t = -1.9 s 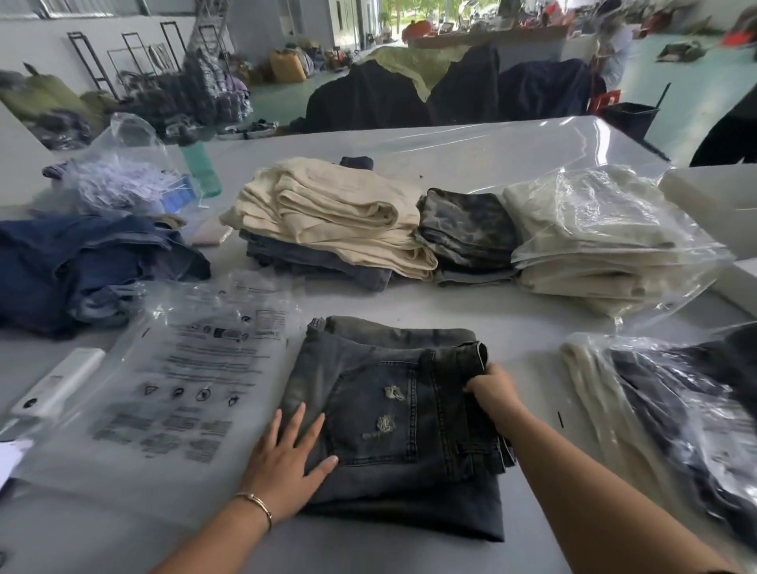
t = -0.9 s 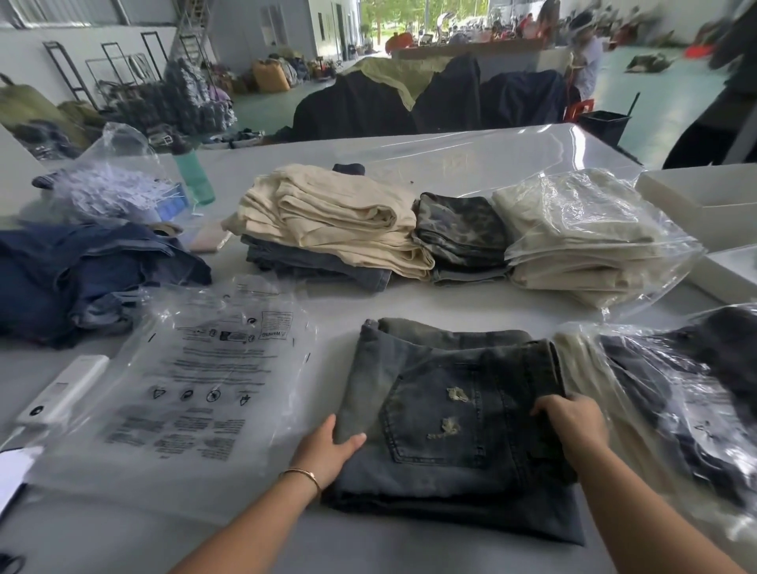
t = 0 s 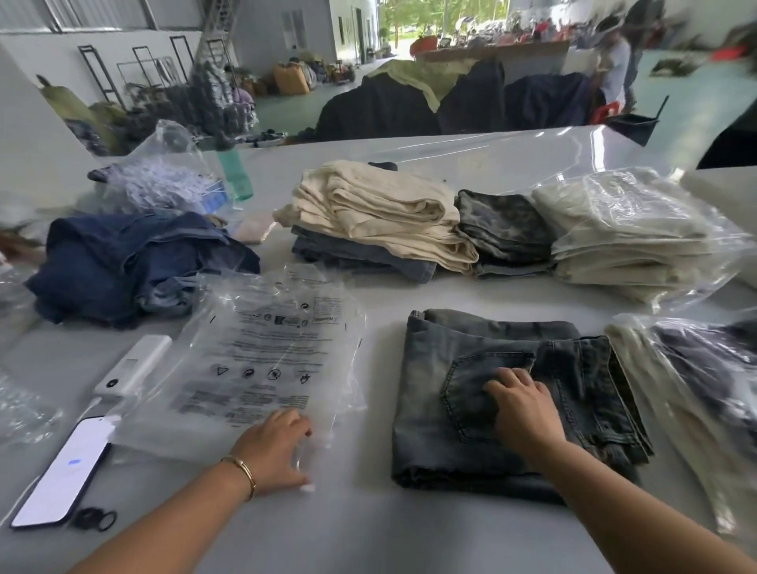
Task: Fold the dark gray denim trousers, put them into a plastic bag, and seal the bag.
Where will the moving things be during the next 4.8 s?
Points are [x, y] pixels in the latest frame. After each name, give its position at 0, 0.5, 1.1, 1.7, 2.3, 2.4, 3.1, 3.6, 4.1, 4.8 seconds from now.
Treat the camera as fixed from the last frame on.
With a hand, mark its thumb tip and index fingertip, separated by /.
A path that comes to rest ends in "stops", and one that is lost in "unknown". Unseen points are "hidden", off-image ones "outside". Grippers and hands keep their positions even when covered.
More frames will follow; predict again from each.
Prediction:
dark gray denim trousers: [509, 402] [509, 402] [509, 402] [509, 402] [509, 402] [513, 396] [521, 371] [499, 349] [502, 353] [556, 263]
clear plastic bag: [254, 367] [267, 363] [325, 372] [351, 366] [331, 346] [340, 345] [352, 355] [341, 345] [343, 347] [346, 349]
left hand: [312, 474]/[311, 432] [342, 397]/[350, 398] [399, 429]/[386, 413] [422, 415]/[417, 412] [386, 319]/[381, 326] [395, 329]/[391, 335] [421, 342]/[420, 351] [395, 325]/[393, 334] [404, 322]/[403, 332] [412, 336]/[421, 343]
right hand: [500, 407]/[482, 381] [343, 423]/[362, 415] [422, 369]/[423, 379] [466, 375]/[465, 383] [531, 476]/[498, 402] [532, 477]/[498, 406] [505, 406]/[502, 397] [494, 368]/[472, 305] [490, 369]/[486, 336] [541, 274]/[564, 248]

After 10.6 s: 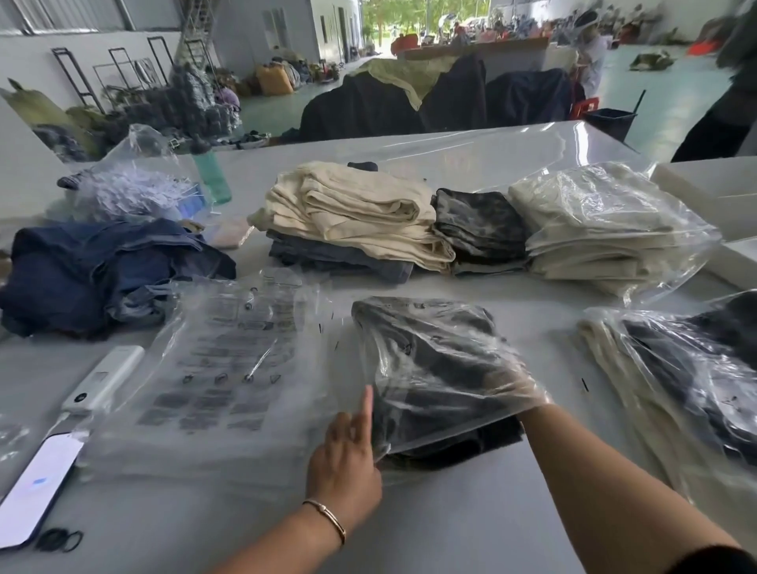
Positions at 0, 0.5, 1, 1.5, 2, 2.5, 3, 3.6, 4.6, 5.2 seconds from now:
dark gray denim trousers: hidden hidden [436, 376] [439, 372] [437, 370] [422, 382] [458, 403] [443, 388] [451, 390] [450, 393]
clear plastic bag: [440, 373] [438, 369] [437, 370] [447, 374] [441, 368] [427, 388] [441, 395] [434, 388] [445, 397] [446, 397]
left hand: [365, 461]/[359, 386] [369, 432]/[363, 430] [342, 357]/[345, 382] [357, 393]/[352, 399] [363, 405]/[357, 407] [364, 413]/[354, 411] [488, 541]/[496, 537] [514, 461]/[522, 422] [555, 509]/[537, 477] [583, 471]/[588, 485]

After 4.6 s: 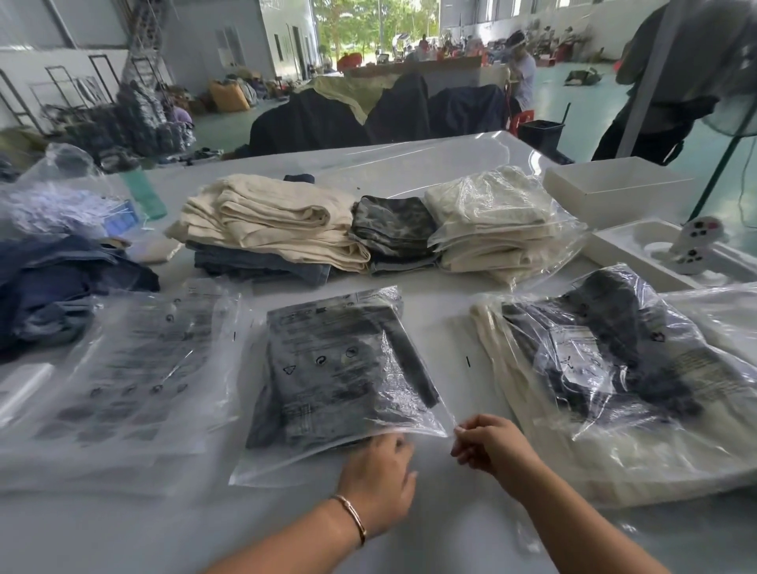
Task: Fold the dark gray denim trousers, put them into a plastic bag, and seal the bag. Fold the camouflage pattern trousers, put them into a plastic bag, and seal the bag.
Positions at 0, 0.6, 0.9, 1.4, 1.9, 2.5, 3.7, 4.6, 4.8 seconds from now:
dark gray denim trousers: [337, 373] [336, 373] [352, 371] [352, 380] [349, 396] [549, 272] [570, 333] stops
clear plastic bag: [337, 381] [336, 376] [358, 371] [363, 381] [356, 399] [536, 268] [580, 339] stops
camouflage star-pattern trousers: [394, 225] [394, 225] [394, 225] [394, 225] [394, 225] [394, 225] [394, 225] [369, 209] [338, 235]
left hand: [416, 466]/[410, 443] [442, 431]/[444, 442] [346, 445]/[350, 465] [240, 503]/[233, 517] [304, 417]/[295, 426] [534, 307]/[535, 297] [283, 334]/[290, 334] [316, 260]/[325, 268] [286, 256]/[329, 278]
right hand: [455, 436]/[459, 435] [447, 437]/[452, 444] [482, 417]/[487, 423] [480, 441]/[483, 447] [390, 409]/[414, 404] [710, 263]/[709, 233] [358, 291]/[365, 274] [392, 194]/[393, 203] [343, 265]/[343, 265]

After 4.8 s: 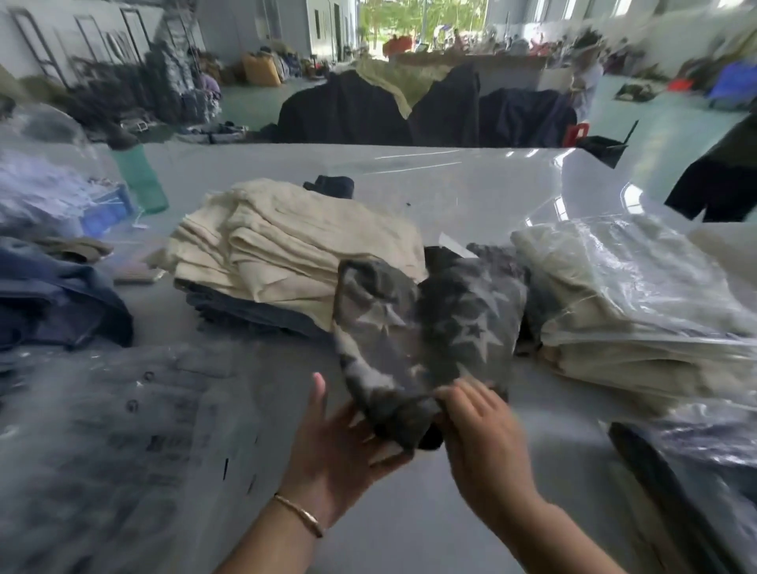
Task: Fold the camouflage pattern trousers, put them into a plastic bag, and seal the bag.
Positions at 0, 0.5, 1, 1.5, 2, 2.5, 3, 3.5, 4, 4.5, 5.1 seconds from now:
camouflage star-pattern trousers: [426, 337] outside hidden outside outside outside outside outside outside outside outside
left hand: [333, 368]/[394, 395] outside unknown
right hand: [438, 407]/[438, 407] outside outside outside outside outside outside outside outside outside outside

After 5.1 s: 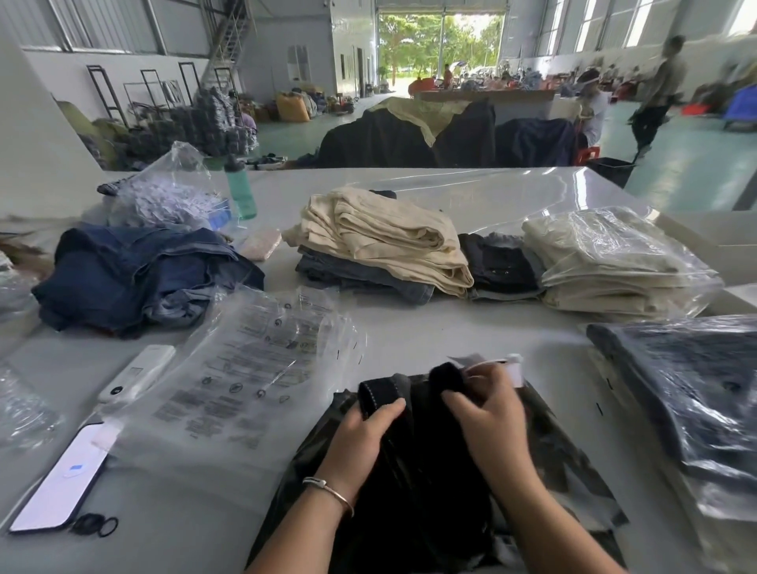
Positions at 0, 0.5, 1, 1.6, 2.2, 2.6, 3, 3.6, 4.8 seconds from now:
camouflage star-pattern trousers: [432, 473] [442, 480] [488, 489] [588, 475] [593, 453] [527, 423] [505, 384] [517, 405] [495, 401]
left hand: [406, 407]/[410, 405] [439, 429]/[433, 435] [498, 432]/[510, 375] [559, 490]/[540, 470] [494, 389]/[482, 383] [400, 363]/[400, 367] [346, 318]/[369, 302] [396, 356]/[387, 356] [407, 347]/[393, 352]
right hand: [446, 394]/[459, 377] [426, 407]/[431, 393] [541, 428]/[525, 401] [707, 423]/[705, 379] outside [744, 396]/[749, 346] [751, 386]/outside [676, 368]/[671, 347] [611, 343]/[621, 326]

